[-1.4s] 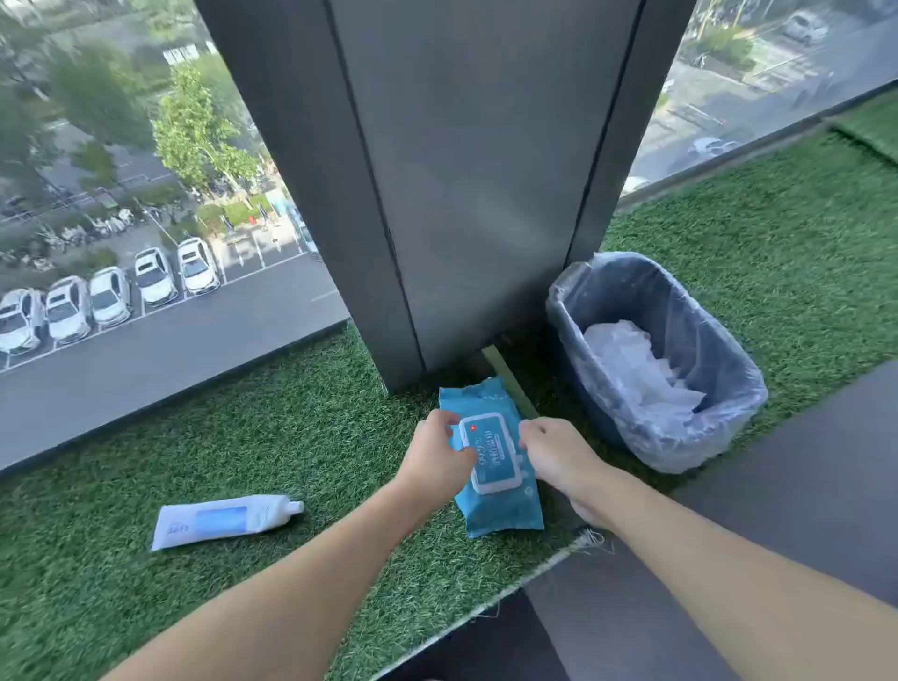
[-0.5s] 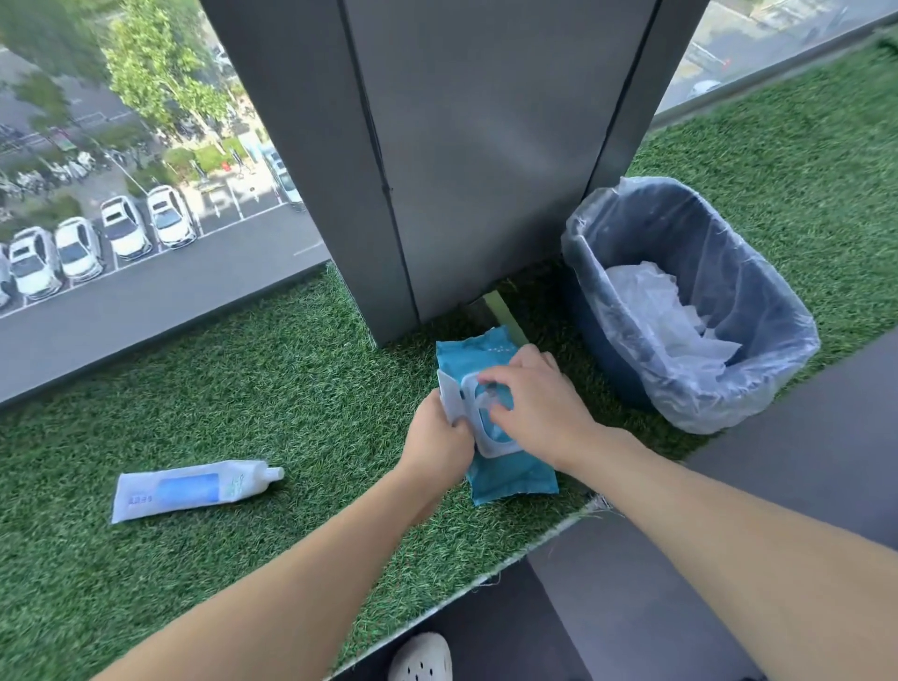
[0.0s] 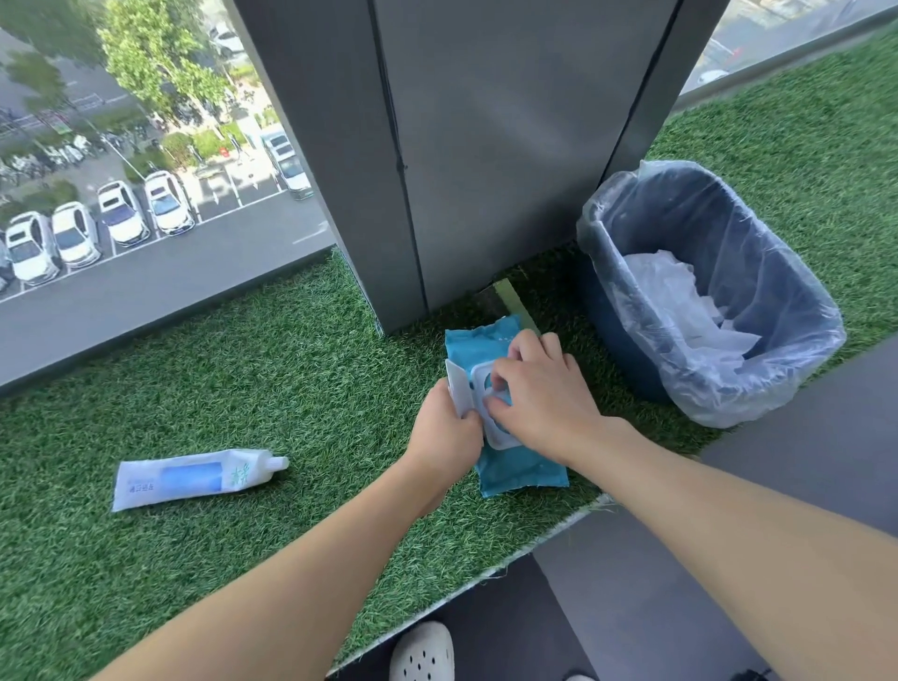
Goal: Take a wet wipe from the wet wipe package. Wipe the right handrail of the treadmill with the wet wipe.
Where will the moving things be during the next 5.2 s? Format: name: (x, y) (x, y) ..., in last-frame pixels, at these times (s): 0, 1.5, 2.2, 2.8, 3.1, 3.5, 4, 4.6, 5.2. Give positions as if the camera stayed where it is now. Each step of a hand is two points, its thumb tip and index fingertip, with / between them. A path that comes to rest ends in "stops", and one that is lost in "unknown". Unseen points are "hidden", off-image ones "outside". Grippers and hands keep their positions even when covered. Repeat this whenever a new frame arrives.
teal wet wipe package with flip lid: (502, 407) (516, 401) (514, 396) (504, 401) (508, 395) (517, 395) hidden hidden hidden
white wet wipe: hidden (536, 336) (600, 502) (572, 477) (565, 463) (588, 439) hidden hidden hidden
left hand: (465, 414)/(485, 393) (486, 389)/(484, 381) (472, 398)/(487, 381) (475, 391)/(474, 374) (509, 425)/(516, 375) (510, 399)/(534, 380) unknown
right hand: (483, 386)/(494, 379) (574, 263)/(561, 288) (514, 385)/(508, 337) (520, 356)/(512, 326) (558, 346)/(558, 332) (596, 293)/(592, 281) unknown

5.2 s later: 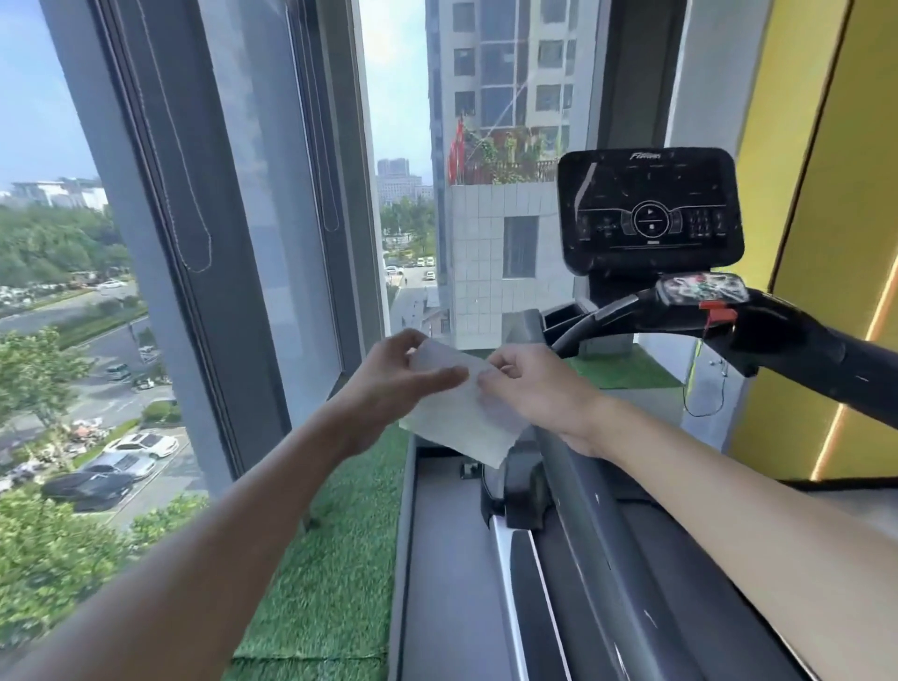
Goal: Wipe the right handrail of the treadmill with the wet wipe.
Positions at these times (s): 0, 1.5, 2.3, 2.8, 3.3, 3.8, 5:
white wet wipe: (463, 407) (539, 253) (538, 264) (494, 331) (513, 366) (509, 346) (508, 332)
left hand: (468, 375)/(445, 363) (540, 243)/(538, 249) (548, 257)/(543, 267) (518, 300)/(524, 301) (527, 310)/(533, 315) stops
right hand: (477, 370)/(478, 383) (545, 251)/(548, 249) (537, 261)/(531, 263) (487, 332)/(499, 330) (508, 366)/(521, 366) (506, 341)/(520, 349) (506, 319)/(514, 343)

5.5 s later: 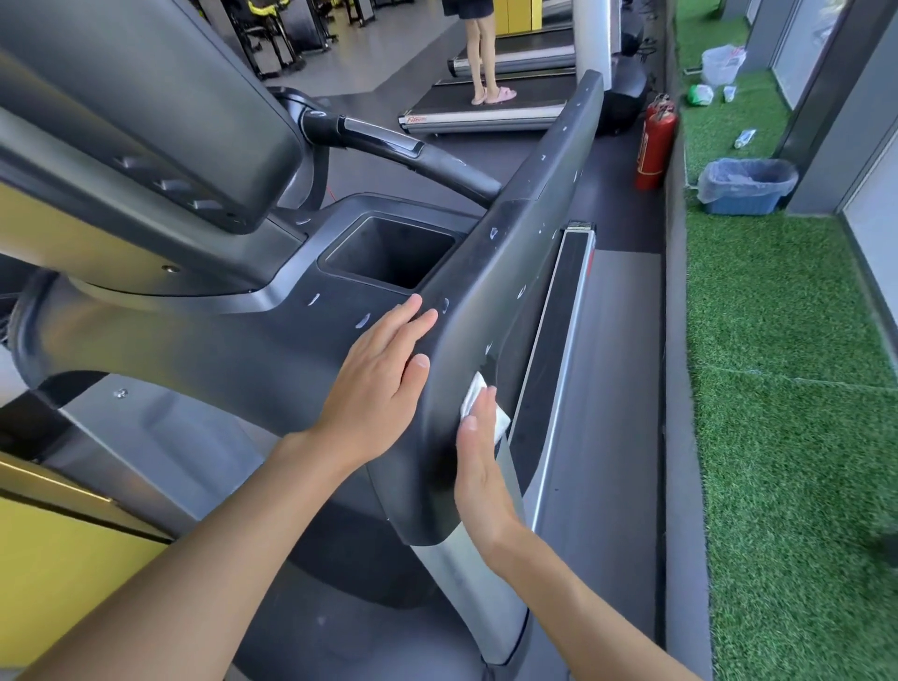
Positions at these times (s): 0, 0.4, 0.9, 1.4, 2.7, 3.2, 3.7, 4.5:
white wet wipe: (481, 407) (492, 418) (490, 431) (471, 460) (438, 511) (421, 500) (404, 468) (405, 411)
left hand: (416, 351)/(432, 307) (389, 383)/(413, 331) (390, 383)/(413, 333) (390, 385)/(412, 333) (326, 429)/(388, 347) (322, 439)/(385, 347) (295, 436)/(358, 357) (317, 410)/(357, 362)
right hand: (470, 417)/(490, 391) (475, 413)/(489, 396) (470, 431)/(496, 405) (425, 501)/(474, 443) (447, 574)/(411, 522) (444, 562)/(387, 536) (420, 514)/(365, 486) (407, 488)/(375, 431)

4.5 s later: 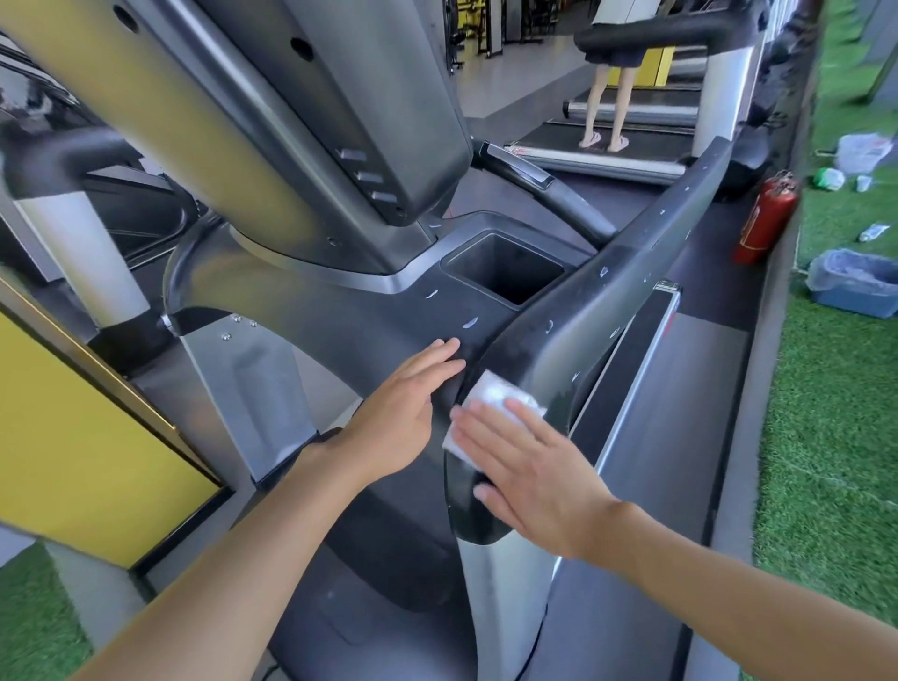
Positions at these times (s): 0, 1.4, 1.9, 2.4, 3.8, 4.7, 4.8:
white wet wipe: (491, 411) (534, 446) (558, 426) (580, 387) (539, 439) (475, 398) (495, 358)
left hand: (414, 389)/(457, 356) (496, 375)/(499, 358) (503, 360)/(495, 358) (501, 363)/(498, 343) (475, 355)/(503, 343) (476, 316)/(500, 295) (472, 321)/(488, 303)
right hand: (478, 480)/(460, 422) (495, 477)/(539, 425) (532, 441)/(562, 405) (575, 391)/(561, 408) (501, 479)/(535, 424) (476, 458)/(463, 407) (490, 402)/(482, 359)

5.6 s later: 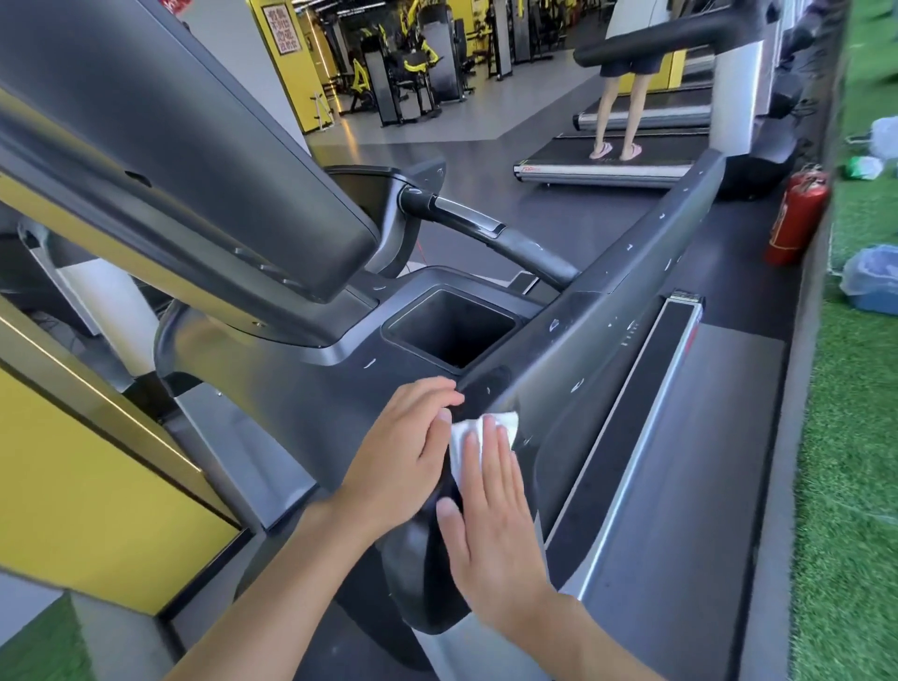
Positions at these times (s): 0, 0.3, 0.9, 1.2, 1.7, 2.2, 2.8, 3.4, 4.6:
white wet wipe: (483, 440) (495, 452) (534, 430) (529, 452) (530, 434) (531, 399) (484, 374) (517, 365) (576, 397)
left hand: (437, 409)/(461, 400) (438, 408)/(460, 401) (437, 413)/(460, 403) (437, 412)/(459, 402) (440, 412)/(461, 404) (429, 409)/(444, 409) (426, 411)/(438, 418) (457, 359)/(475, 361) (512, 360)/(518, 349)
right hand: (449, 492)/(472, 429) (452, 496)/(489, 439) (511, 448)/(543, 418) (515, 462)/(538, 437) (499, 465)/(543, 425) (504, 430)/(536, 382) (467, 408)/(460, 381) (503, 403)/(512, 352) (562, 390)/(529, 387)

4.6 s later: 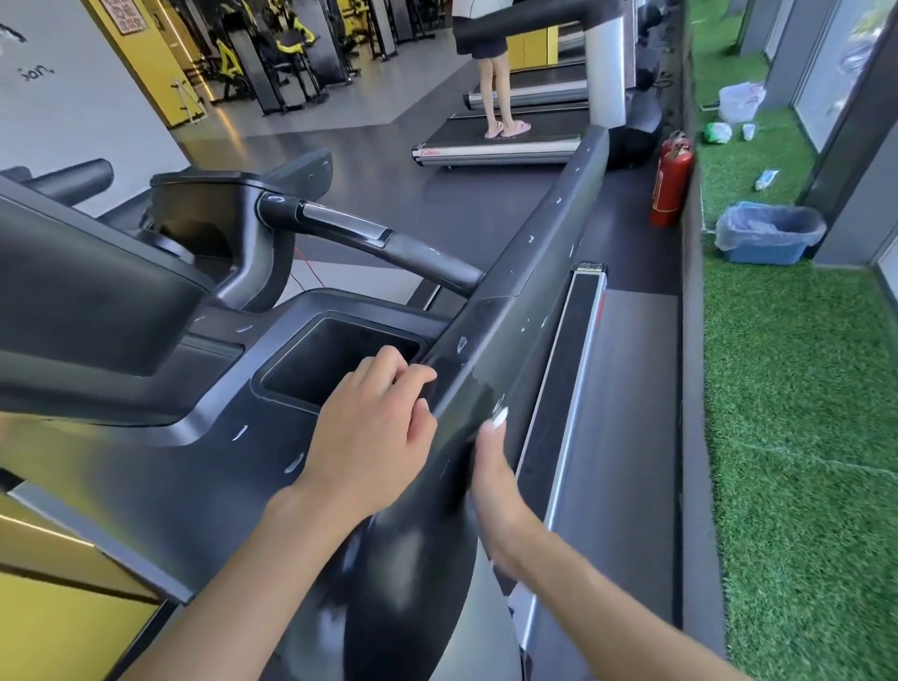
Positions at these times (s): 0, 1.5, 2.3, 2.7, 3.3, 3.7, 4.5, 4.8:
white wet wipe: (498, 420) (491, 389) (494, 441) (500, 441) (438, 533) (456, 435) (508, 403) (458, 477)
left hand: (416, 400)/(424, 381) (395, 385)/(420, 379) (398, 391)/(415, 383) (396, 392)/(415, 383) (397, 390)/(418, 381) (389, 384)/(419, 378) (399, 387)/(420, 384) (397, 385)/(420, 383)
right hand: (481, 417)/(446, 414) (465, 416)/(504, 379) (501, 445)/(497, 443) (494, 425)/(488, 429) (441, 517)/(443, 525) (408, 479)/(446, 418) (469, 431)/(474, 431) (408, 536)/(413, 483)

